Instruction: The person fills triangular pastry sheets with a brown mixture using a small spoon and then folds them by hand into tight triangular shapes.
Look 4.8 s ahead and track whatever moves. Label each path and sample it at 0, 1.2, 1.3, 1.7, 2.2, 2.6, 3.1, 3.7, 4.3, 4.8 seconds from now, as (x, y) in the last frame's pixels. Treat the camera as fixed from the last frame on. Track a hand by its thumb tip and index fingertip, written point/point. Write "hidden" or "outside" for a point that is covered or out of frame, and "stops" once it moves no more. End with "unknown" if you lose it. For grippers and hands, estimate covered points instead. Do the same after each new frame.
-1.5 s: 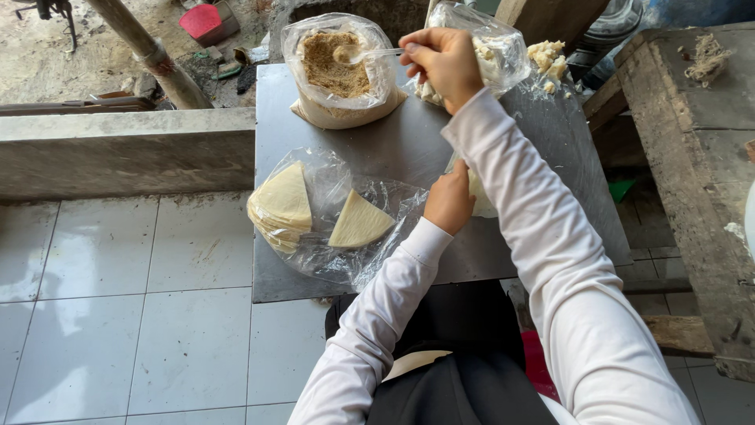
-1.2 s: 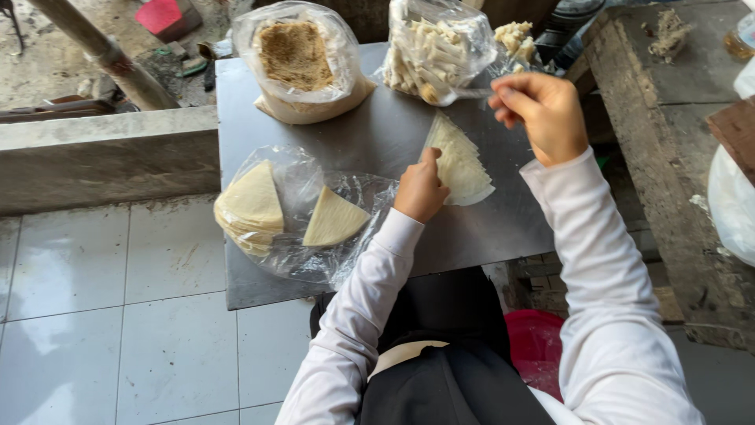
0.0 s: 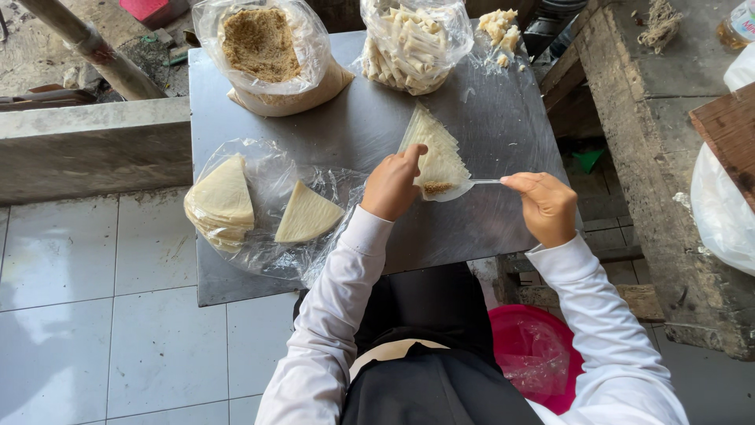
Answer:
small clear plastic spoon: (479, 182) (286, 39) stops
triangular pastry sheet: (436, 159) (422, 155) (427, 158) (428, 161) (440, 156) (439, 158) (434, 158) (438, 156) (438, 156) (435, 151)
left hand: (412, 185)/(423, 149) (419, 175)/(425, 147) (420, 174)/(425, 147) (413, 177)/(420, 143) (445, 181)/(446, 158) (441, 184)/(447, 159) (440, 200)/(453, 169) (433, 196)/(453, 162) (435, 181)/(447, 158) (435, 174)/(437, 151)
right hand: (517, 180)/(507, 176) (425, 189)/(433, 170) (429, 187)/(435, 172) (449, 183)/(454, 169) (474, 183)/(483, 173) (473, 181)/(478, 179) (459, 179)/(461, 175) (452, 189)/(450, 181) (447, 199)/(447, 184) (450, 171)/(442, 165)

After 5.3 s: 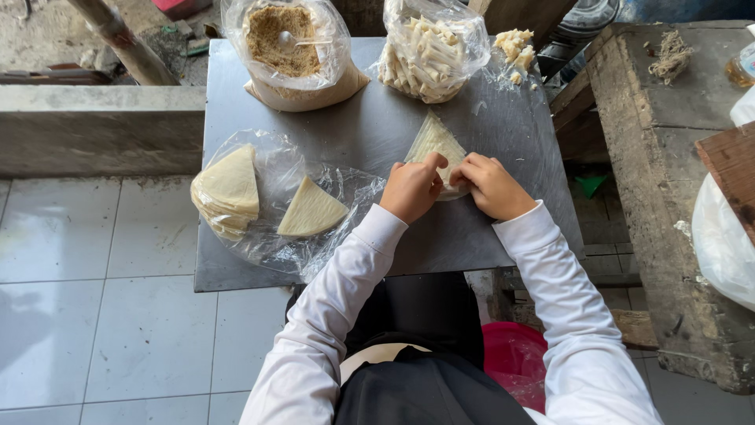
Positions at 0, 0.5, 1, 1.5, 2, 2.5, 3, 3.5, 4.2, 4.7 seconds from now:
triangular pastry sheet: (440, 153) (439, 154) (443, 153) (443, 152) (439, 145) (440, 148) (436, 141) (462, 35) hidden hidden
left hand: (437, 184)/(444, 164) (441, 178)/(436, 160) (442, 179)/(445, 163) (439, 178)/(441, 156) (437, 161)/(419, 127) (431, 153)/(427, 127) (424, 142)/(415, 124) (436, 178)/(419, 150) (427, 183)/(424, 161) (428, 182)/(417, 160)
right hand: (464, 182)/(456, 180) (450, 178)/(457, 178) (458, 182)/(459, 178) (455, 176)/(456, 172) (446, 157)/(456, 145) (447, 125)/(452, 122) (440, 146)/(438, 132) (468, 23)/(470, 27) (306, 36)/(294, 35) (318, 48)/(313, 45)

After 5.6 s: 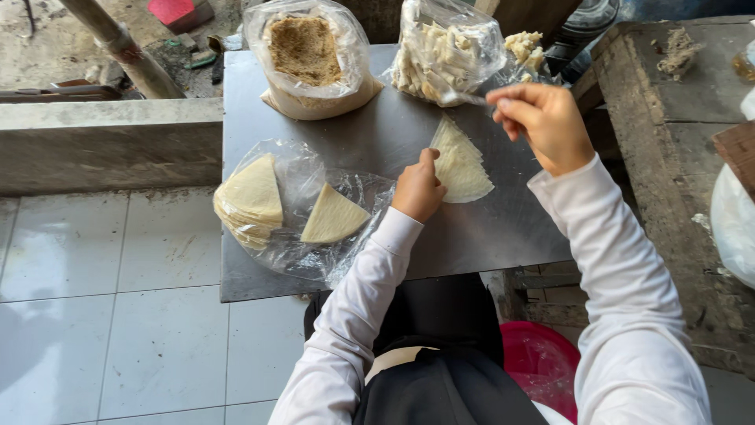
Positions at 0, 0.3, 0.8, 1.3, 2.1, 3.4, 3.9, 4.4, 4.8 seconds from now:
small clear plastic spoon: (468, 98) (495, 175) (490, 188) (496, 188) (318, 67) stops
left hand: (441, 186)/(436, 153) (440, 188)/(441, 155) (447, 187)/(446, 153) (449, 184)/(453, 150) (448, 186)/(458, 155) (457, 188)/(465, 152) (447, 183)/(455, 138) (460, 192)/(473, 163) (449, 203)/(476, 164)
right hand: (504, 103)/(493, 99) (526, 179)/(517, 174) (522, 188)/(516, 184) (540, 188)/(528, 184) (440, 60)/(433, 45) (477, 186)/(483, 176) (468, 187)/(468, 180) (469, 192)/(464, 188) (470, 196)/(466, 188)

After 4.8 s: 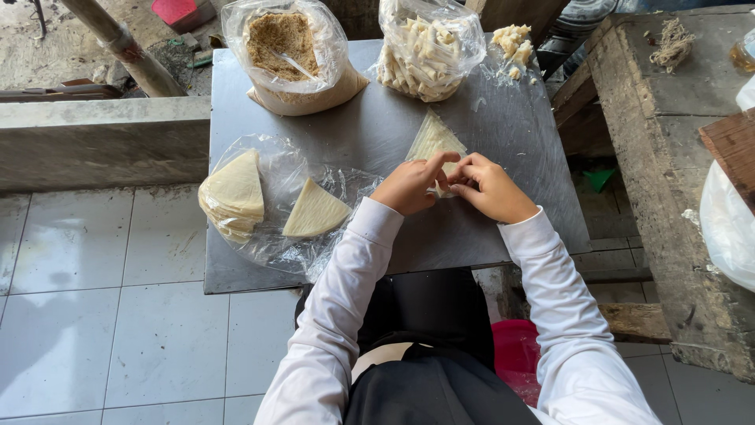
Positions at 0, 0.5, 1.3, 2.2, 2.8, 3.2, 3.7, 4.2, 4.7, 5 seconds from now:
triangular pastry sheet: (438, 151) (441, 150) (438, 147) (442, 148) (440, 147) (440, 148) (441, 146) (434, 131) (433, 128) (431, 121)
left hand: (433, 197)/(457, 157) (433, 179)/(451, 149) (442, 176)/(441, 151) (442, 173)/(435, 147) (438, 164)/(428, 140) (439, 163)/(430, 144) (433, 160)/(433, 141) (433, 129)/(419, 106) (418, 131)/(415, 109) (417, 124)/(408, 103)
right hand: (453, 190)/(449, 182) (452, 195)/(449, 178) (453, 174)/(453, 168) (448, 173)/(454, 164) (446, 165)/(452, 159) (448, 166)/(449, 160) (449, 164)/(449, 155) (435, 126)/(451, 118) (443, 147)/(449, 122) (441, 155)/(451, 118)

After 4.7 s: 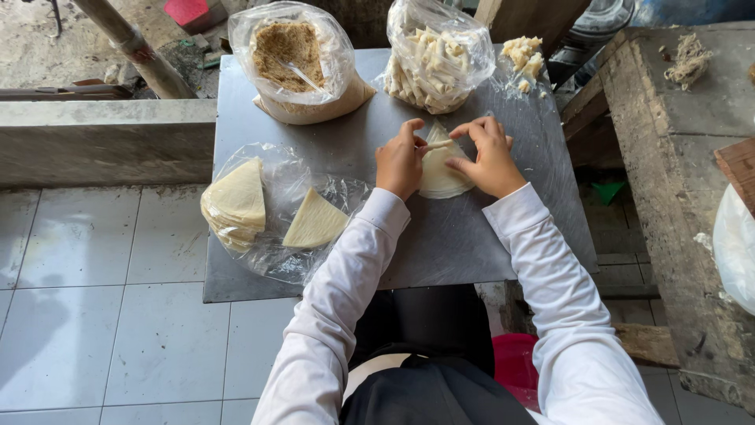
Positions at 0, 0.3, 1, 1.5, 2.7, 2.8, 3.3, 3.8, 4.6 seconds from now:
small clear plastic spoon: (301, 76) (301, 76) (301, 76) (301, 76) (301, 76) (301, 76) (301, 76) (301, 76) (289, 62)
triangular pastry sheet: (438, 143) (435, 135) (449, 139) (518, 65) (463, 48) stops
left hand: (422, 146)/(420, 124) (421, 140)/(413, 118) (435, 143)/(424, 118) (421, 177)/(406, 144) (414, 163)/(406, 138) (421, 171)/(411, 140) (427, 166)/(418, 150) (437, 193)/(417, 153) (451, 184)/(449, 160)
right hand: (447, 164)/(454, 139) (445, 172)/(456, 135) (449, 143)/(452, 132) (505, 76)/(522, 73) (440, 167)/(439, 166) (466, 145)/(466, 144) (454, 180)/(452, 176) (407, 142)/(404, 132) (296, 65)/(296, 61)

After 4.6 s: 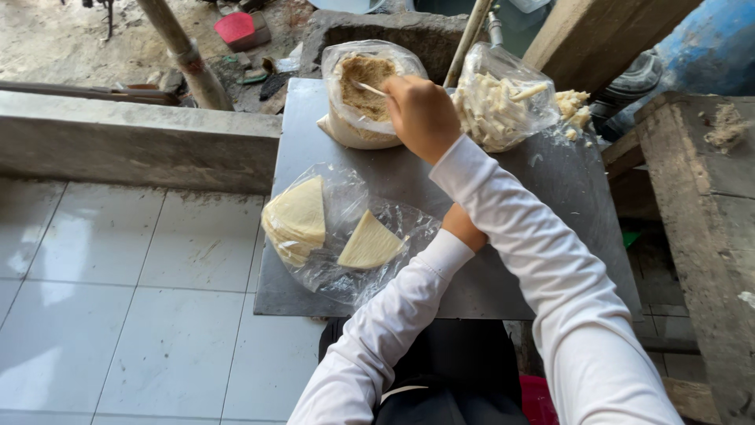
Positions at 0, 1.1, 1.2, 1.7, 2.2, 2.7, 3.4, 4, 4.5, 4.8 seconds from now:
small clear plastic spoon: (373, 90) (361, 81) (360, 80) (374, 83) (387, 86) (386, 83) (536, 157) (520, 222) (519, 224) (526, 229)
left hand: (500, 215)/(499, 192) (482, 217)/(484, 208) (487, 217)/(486, 206) (488, 214)/(488, 195) (483, 215)/(480, 209) (479, 215)/(480, 200) (471, 228)/(472, 192) (475, 227)/(475, 189) (478, 224)/(478, 185) (480, 222)/(480, 183)
right hand: (385, 93)/(385, 90) (368, 63)/(368, 64) (361, 69)/(359, 66) (374, 48)/(379, 59) (404, 61)/(397, 76) (419, 57)/(407, 71) (591, 147)/(572, 154) (551, 211)/(537, 214) (555, 219)/(543, 220) (566, 229)/(554, 228)

